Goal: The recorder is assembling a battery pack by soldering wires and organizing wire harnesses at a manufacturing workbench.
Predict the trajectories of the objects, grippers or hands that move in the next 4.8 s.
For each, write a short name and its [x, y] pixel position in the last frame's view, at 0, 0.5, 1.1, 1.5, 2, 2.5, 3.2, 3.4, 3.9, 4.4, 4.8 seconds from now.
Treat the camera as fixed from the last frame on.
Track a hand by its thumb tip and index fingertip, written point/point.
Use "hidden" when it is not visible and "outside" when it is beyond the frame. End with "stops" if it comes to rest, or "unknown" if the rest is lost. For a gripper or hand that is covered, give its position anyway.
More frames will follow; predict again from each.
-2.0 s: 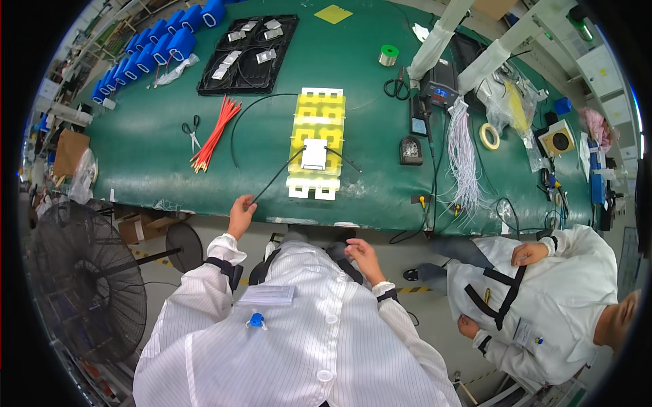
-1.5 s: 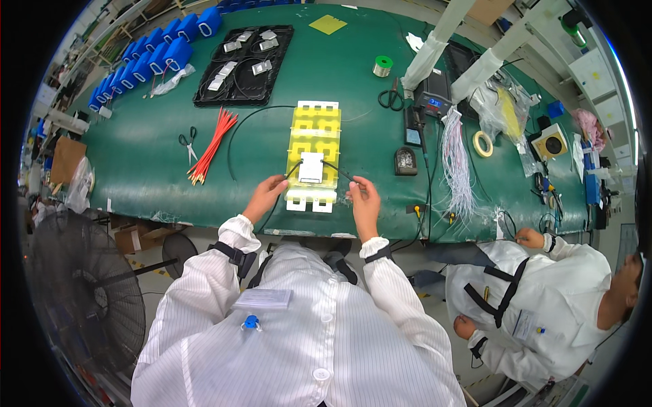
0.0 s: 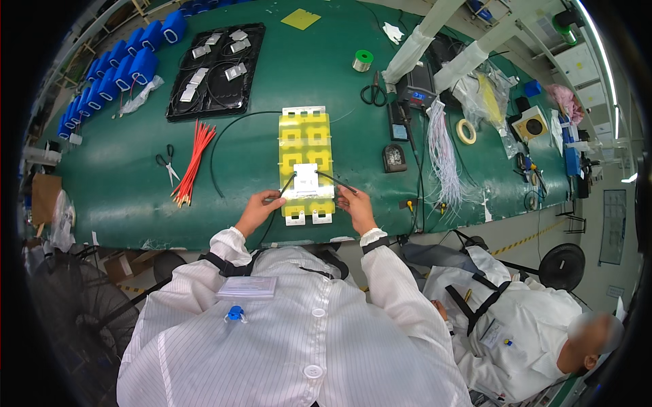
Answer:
white wire harness with connector: hidden hidden hidden hidden hidden hidden [425, 116] [436, 116] [506, 198] [426, 306] [415, 301]
left hand: [283, 201]/[280, 196] [274, 211]/[274, 206] [278, 214]/[274, 206] [268, 216]/[267, 209] [216, 201]/[215, 199] [216, 192]/[210, 183] [262, 300]/[255, 298] [300, 302]/[297, 300] [427, 258]/[428, 242] [416, 310]/[418, 305] [415, 304]/[415, 301]
right hand: [342, 189]/[339, 188] [350, 180]/[345, 179] [328, 221]/[324, 223] [351, 215]/[344, 218] [392, 222]/[387, 228] [423, 221]/[419, 219] [415, 126]/[424, 131] [426, 123]/[428, 126] [492, 205]/[490, 198] [437, 292]/[438, 284] [422, 307]/[421, 294]

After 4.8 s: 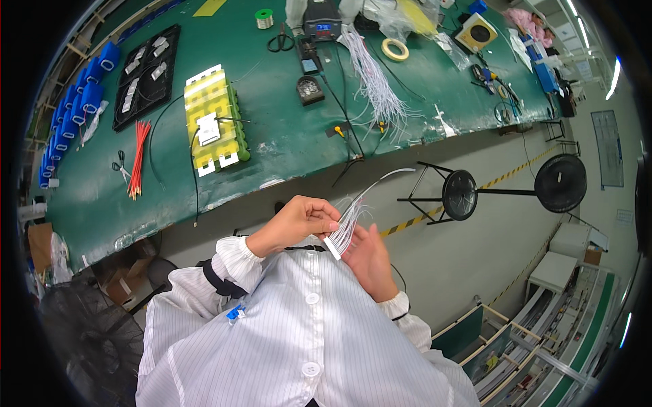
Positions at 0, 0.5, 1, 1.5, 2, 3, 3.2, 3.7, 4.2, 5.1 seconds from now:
white wire harness with connector: [344, 226] [382, 226] [384, 223] [387, 224] [396, 233] [394, 234] [392, 234] [399, 239] [397, 240] [394, 243]
left hand: [337, 226]/[340, 224] [359, 231]/[360, 227] [373, 226]/[373, 222] [375, 228]/[374, 227] [381, 216]/[369, 237] [383, 236]/[380, 231] [383, 236]/[380, 231] [379, 222]/[368, 239] [378, 220]/[377, 235] [388, 235]/[388, 228]
right hand: [360, 234]/[359, 220] [371, 235]/[372, 222] [368, 238]/[370, 226] [374, 237]/[377, 226] [379, 237]/[384, 230] [381, 245]/[381, 233] [379, 246]/[379, 235] [388, 240]/[389, 233] [391, 239]/[389, 227] [393, 243]/[391, 237]

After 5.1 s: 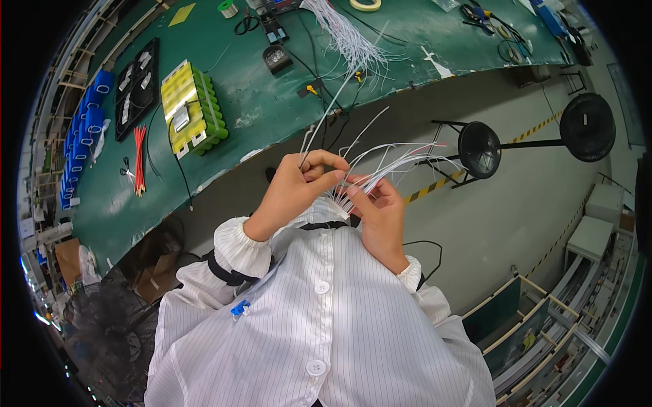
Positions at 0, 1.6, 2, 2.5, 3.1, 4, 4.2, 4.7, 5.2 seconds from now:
left hand: [342, 175]/[344, 168] [295, 137]/[311, 165] [345, 168]/[352, 167] [358, 175]/[360, 168] [327, 151]/[320, 188] [348, 183]/[352, 174] [347, 183]/[353, 171] [353, 183]/[352, 180] [253, 147]/[258, 187]
right hand: [353, 186]/[352, 179] [366, 179]/[366, 173] [367, 176]/[365, 163] [360, 181]/[361, 170] [367, 177]/[369, 171] [365, 178]/[364, 175] [366, 178]/[363, 176] [352, 183]/[346, 176] [380, 170]/[370, 166]

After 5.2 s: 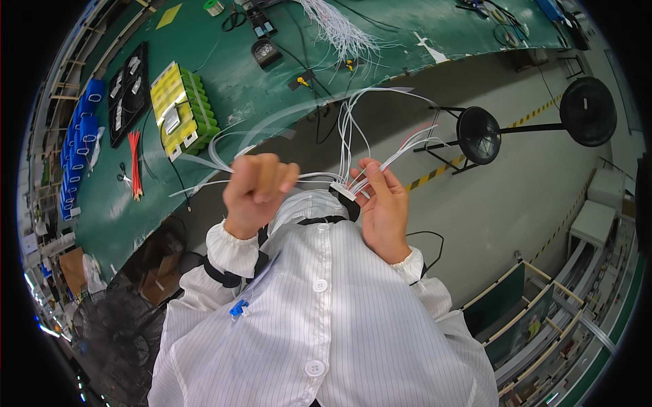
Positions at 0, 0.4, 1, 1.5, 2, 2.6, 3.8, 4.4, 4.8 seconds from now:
white wire harness with connector: [346, 181] [342, 183] [346, 184] [341, 188] [331, 191] [335, 198] [335, 180] stops
left hand: [237, 154]/[247, 194] [293, 150]/[307, 180] [343, 188]/[347, 182] [332, 187]/[327, 193] [235, 158]/[255, 202] [337, 178]/[344, 180] [340, 182]/[337, 174] [341, 177]/[338, 176] [336, 177]/[334, 174]
right hand: [375, 168]/[365, 163] [365, 167]/[353, 161] [366, 171]/[345, 162] [370, 171]/[349, 166] [378, 168]/[360, 166] [365, 174]/[356, 164] [364, 178]/[358, 176] [357, 178]/[353, 176] [355, 177]/[351, 175]

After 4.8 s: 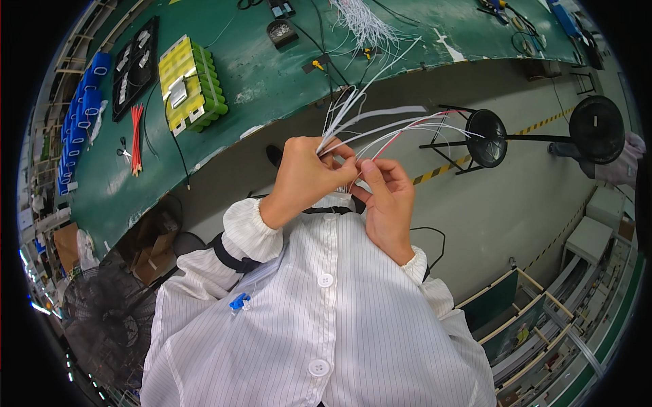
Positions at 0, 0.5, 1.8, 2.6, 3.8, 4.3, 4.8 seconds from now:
white wire harness with connector: [348, 163] [349, 174] [335, 150] [318, 168] [297, 169] [267, 171] [211, 180]
left hand: [350, 163]/[348, 160] [348, 163]/[346, 164] [350, 165]/[347, 160] [290, 109]/[292, 152] [285, 136]/[302, 162] [196, 125]/[212, 140] [165, 121]/[182, 150]
right hand: [371, 165]/[366, 163] [372, 164]/[373, 161] [349, 173]/[346, 167] [370, 157]/[367, 157] [320, 196]/[319, 191] [313, 192]/[296, 182] [274, 180]/[259, 193]

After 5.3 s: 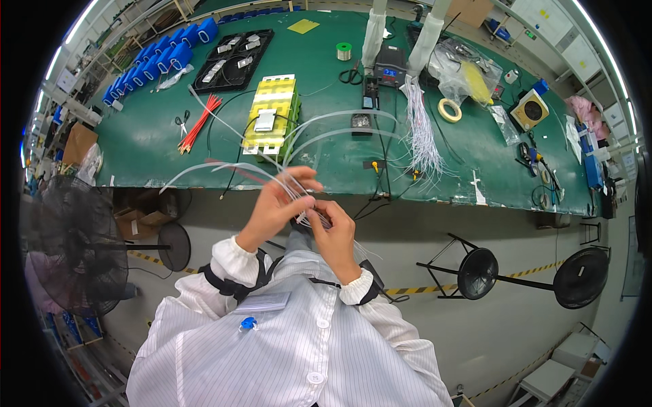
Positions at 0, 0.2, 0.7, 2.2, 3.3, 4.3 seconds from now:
white wire harness with connector: [304, 203] [311, 203] [317, 208] [309, 226] [289, 192] [289, 202]
left hand: [309, 198]/[312, 173] [309, 203]/[317, 190] [292, 222]/[304, 219] [236, 260]/[232, 252] [238, 217]/[242, 209] [281, 208]/[281, 204]
right hand: [311, 212]/[314, 206] [312, 209]/[315, 201] [325, 207]/[333, 185] [325, 216]/[324, 215] [302, 187]/[300, 183] [289, 208]/[294, 195]

